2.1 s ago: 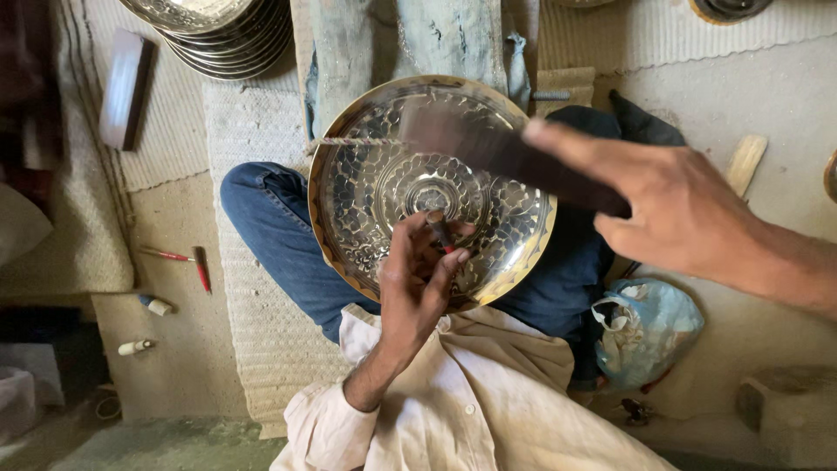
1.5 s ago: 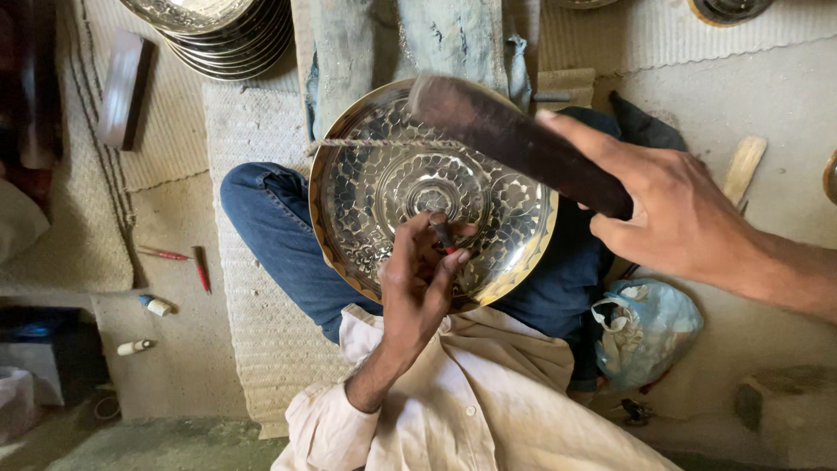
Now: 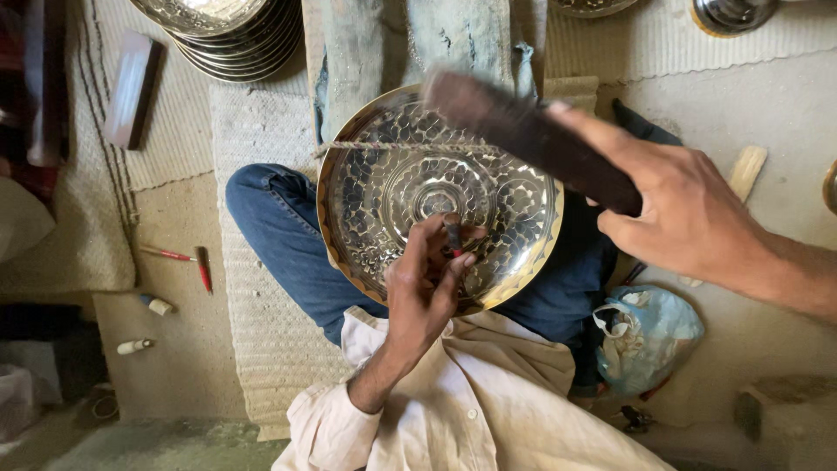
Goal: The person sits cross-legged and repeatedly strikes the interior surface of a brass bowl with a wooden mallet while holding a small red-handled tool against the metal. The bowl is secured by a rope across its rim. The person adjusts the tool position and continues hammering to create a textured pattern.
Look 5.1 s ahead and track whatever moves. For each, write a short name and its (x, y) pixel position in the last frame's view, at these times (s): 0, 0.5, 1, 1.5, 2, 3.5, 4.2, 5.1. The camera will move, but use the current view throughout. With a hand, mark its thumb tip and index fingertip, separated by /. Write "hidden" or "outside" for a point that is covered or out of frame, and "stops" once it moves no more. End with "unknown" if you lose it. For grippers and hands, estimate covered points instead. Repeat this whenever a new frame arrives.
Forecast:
dark wooden mallet: (543, 145) (560, 201) (710, 337) (722, 453) (647, 354) (655, 346) (682, 356) (775, 345)
small red-handled chisel: (454, 241) (432, 240) (525, 292) (521, 311) (519, 310) (520, 312) (518, 250) (509, 277)
left hand: (463, 255)/(451, 218) (451, 254)/(441, 214) (504, 297)/(553, 289) (495, 318)/(545, 313) (493, 316)/(543, 315) (492, 313)/(545, 317) (506, 278)/(532, 236) (500, 301)/(526, 260)
right hand: (611, 207)/(543, 143) (600, 240)/(596, 171) (609, 340)/(669, 328) (637, 403)/(753, 443) (608, 372)/(642, 351) (641, 367)/(663, 328) (583, 322)/(636, 303) (706, 332)/(819, 316)

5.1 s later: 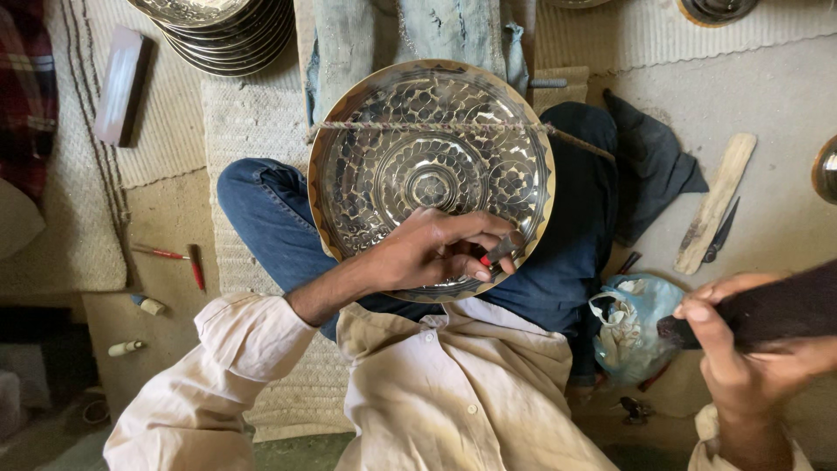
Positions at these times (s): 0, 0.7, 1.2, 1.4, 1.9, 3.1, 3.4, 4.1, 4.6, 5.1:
dark wooden mallet: (765, 311) (608, 246) (614, 217) (617, 208) (598, 225) (592, 241) (666, 192) (657, 217) (738, 237) (705, 146)
small red-handled chisel: (498, 251) (499, 243) (498, 246) (498, 244) (498, 244) (495, 251) (498, 250) (468, 226) (487, 238) (484, 231)
left hand: (490, 276)/(515, 234) (494, 273)/(516, 224) (491, 273)/(512, 228) (493, 269)/(512, 225) (491, 270)/(510, 228) (489, 272)/(509, 236) (491, 275)/(512, 235) (474, 250)/(478, 201) (479, 260)/(500, 215) (481, 253)/(495, 209)
right hand: (697, 304)/(808, 279) (620, 293)/(643, 226) (615, 287)/(621, 215) (615, 281)/(616, 212) (615, 275)/(632, 191) (622, 273)/(634, 215) (622, 270)/(643, 199) (565, 250)/(601, 230) (644, 245)/(759, 198) (610, 243)/(654, 171)

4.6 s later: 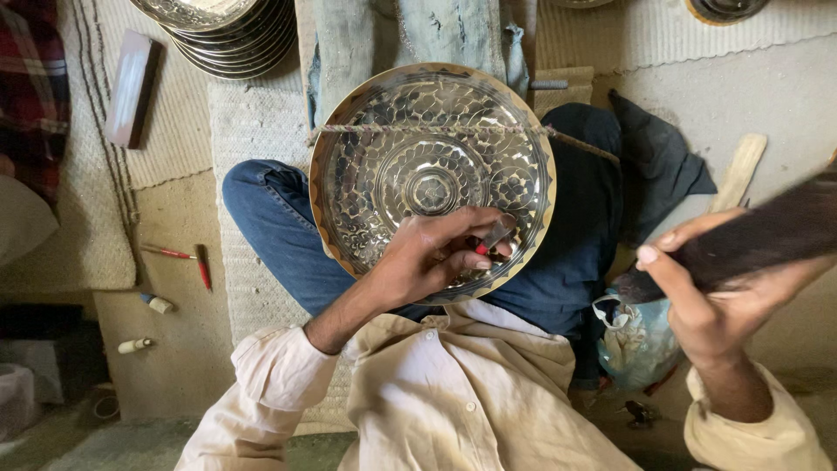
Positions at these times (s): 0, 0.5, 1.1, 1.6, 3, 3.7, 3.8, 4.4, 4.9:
dark wooden mallet: (745, 241) (713, 148) (600, 170) (588, 188) (580, 195) (566, 194) (575, 180) (574, 162) (570, 190)
small red-handled chisel: (490, 239) (487, 232) (485, 229) (487, 229) (469, 225) stops
left hand: (482, 261)/(504, 217) (484, 254)/(499, 210) (486, 252)/(492, 205) (487, 254)/(495, 207) (473, 242)/(478, 203) (468, 246)/(476, 205) stops
right hand: (650, 247)/(768, 201) (615, 245)/(660, 173) (615, 246)/(622, 147) (617, 247)/(610, 166) (611, 246)/(613, 169) (615, 238)/(593, 174) (616, 232)/(618, 155) (613, 226)/(603, 136) (632, 228)/(594, 159)

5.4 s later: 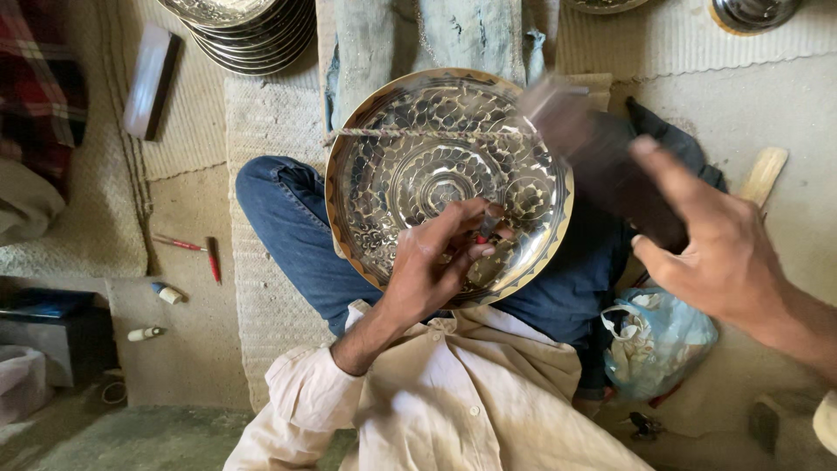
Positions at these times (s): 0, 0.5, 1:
dark wooden mallet: (612, 167) (588, 208) (620, 160)
right hand: (638, 235)/(650, 145) (643, 238)/(613, 167) (641, 232)/(655, 136)

